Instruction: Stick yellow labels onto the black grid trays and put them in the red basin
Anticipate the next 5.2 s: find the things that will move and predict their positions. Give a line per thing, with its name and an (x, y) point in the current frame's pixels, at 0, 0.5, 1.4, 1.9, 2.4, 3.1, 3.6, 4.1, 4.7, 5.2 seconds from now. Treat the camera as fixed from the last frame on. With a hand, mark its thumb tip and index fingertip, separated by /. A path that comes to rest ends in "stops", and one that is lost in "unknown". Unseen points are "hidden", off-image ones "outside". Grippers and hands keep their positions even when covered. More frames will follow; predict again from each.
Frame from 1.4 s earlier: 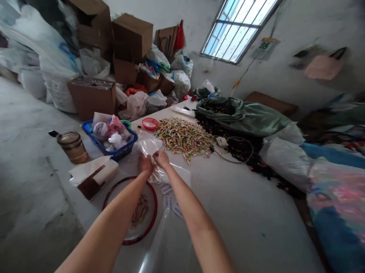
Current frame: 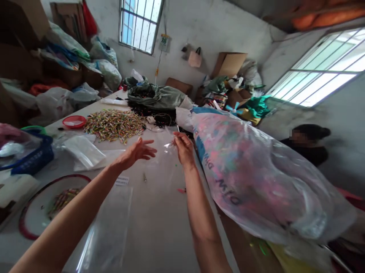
clear plastic bag: (167, 148) (140, 159) (25, 243) outside outside outside outside outside outside outside
left hand: (142, 137)/(153, 144) (144, 130)/(133, 130) outside/(4, 203) unknown
right hand: (175, 136)/(173, 133) (185, 133)/(188, 116) outside/(38, 177) (11, 185)/(42, 159) outside outside outside/(43, 270) (63, 233)/(69, 228) (55, 202)/(49, 199) (52, 195)/(54, 191)

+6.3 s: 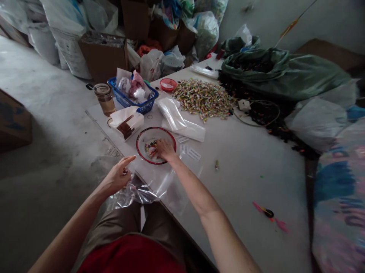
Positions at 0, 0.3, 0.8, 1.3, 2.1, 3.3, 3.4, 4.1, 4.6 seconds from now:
clear plastic bag: (133, 191) (132, 192) (136, 192) (134, 191) (135, 193) (126, 185) (126, 186) (84, 156) (141, 178)
bunch of small colorful tubes: (155, 149) (156, 151) (153, 156) (137, 186) (144, 193) (128, 188) (127, 188) (56, 199) (125, 226)
left hand: (130, 174)/(137, 158) (131, 172)/(136, 157) (132, 175)/(139, 158) (134, 172)/(139, 156) (132, 175)/(139, 158) (121, 175)/(127, 154) (120, 174)/(126, 153) (46, 155)/(52, 119) (126, 169)/(121, 117)
right hand: (154, 154)/(155, 145) (161, 145)/(159, 140) (148, 162)/(141, 156) (155, 155)/(148, 152) (141, 178)/(136, 170) (141, 150)/(141, 146) (139, 156)/(139, 151) (83, 152)/(86, 141) (142, 148)/(144, 145)

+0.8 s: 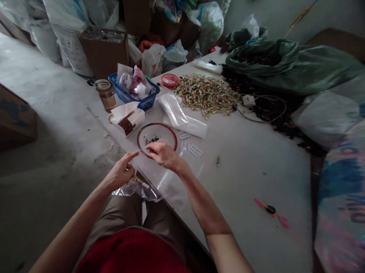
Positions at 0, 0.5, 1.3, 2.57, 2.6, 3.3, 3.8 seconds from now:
clear plastic bag: (137, 187) (134, 185) (136, 188) (127, 180) (127, 180) (84, 150) (140, 171)
bunch of small colorful tubes: (153, 152) (137, 181) (144, 187) (128, 182) (127, 183) (57, 189) (124, 216)
left hand: (133, 170)/(140, 154) (135, 167)/(139, 152) (132, 170)/(140, 153) (121, 169)/(128, 150) (120, 169)/(126, 149) (45, 146)/(50, 111) (123, 159)/(117, 107)
right hand: (148, 157)/(141, 152) (156, 151)/(149, 148) (141, 173)/(136, 165) (141, 146)/(142, 142) (139, 151)/(139, 147) (83, 146)/(86, 136) (141, 142)/(143, 140)

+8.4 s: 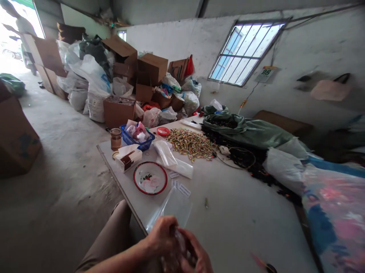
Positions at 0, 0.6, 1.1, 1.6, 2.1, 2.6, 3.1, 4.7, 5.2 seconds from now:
clear plastic bag: (182, 244) (178, 233) (148, 123) (145, 134) stops
red-rimmed white enamel plate: (151, 178) (151, 178) (151, 178) (151, 176) (153, 171) (155, 166) stops
flat clear plastic bags: (171, 209) (171, 209) (171, 209) (171, 209) (171, 209) (171, 209) (174, 220) (167, 231) (167, 231)
pink plastic bag: (141, 129) (141, 129) (141, 129) (141, 129) (141, 129) (141, 129) (141, 129) hidden (164, 123)
bunch of small white labels: (180, 185) (180, 185) (180, 185) (180, 185) (180, 185) (180, 185) (180, 185) (172, 184) (176, 179)
left hand: (175, 241)/(174, 236) (170, 234)/(185, 210) (148, 126)/(149, 121) (146, 165)/(145, 163) unknown

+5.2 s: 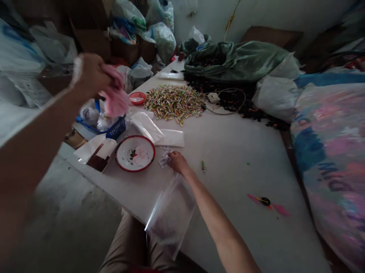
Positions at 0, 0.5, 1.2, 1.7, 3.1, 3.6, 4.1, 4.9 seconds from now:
pink plastic bag: (114, 93) (199, 184) (204, 227) (179, 222) (111, 247) (96, 263) outside outside
left hand: (125, 91)/(118, 87) (194, 189)/(198, 189) (220, 250)/(225, 224) (195, 249)/(183, 212) (128, 244)/(127, 182) outside/(103, 238) unknown
right hand: (170, 161)/(168, 155) (208, 190)/(205, 179) (209, 224)/(203, 218) (173, 242)/(173, 235) (125, 229)/(128, 206) unknown

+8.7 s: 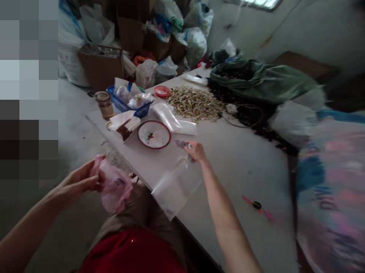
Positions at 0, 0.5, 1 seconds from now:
pink plastic bag: hidden (114, 183) (97, 194)

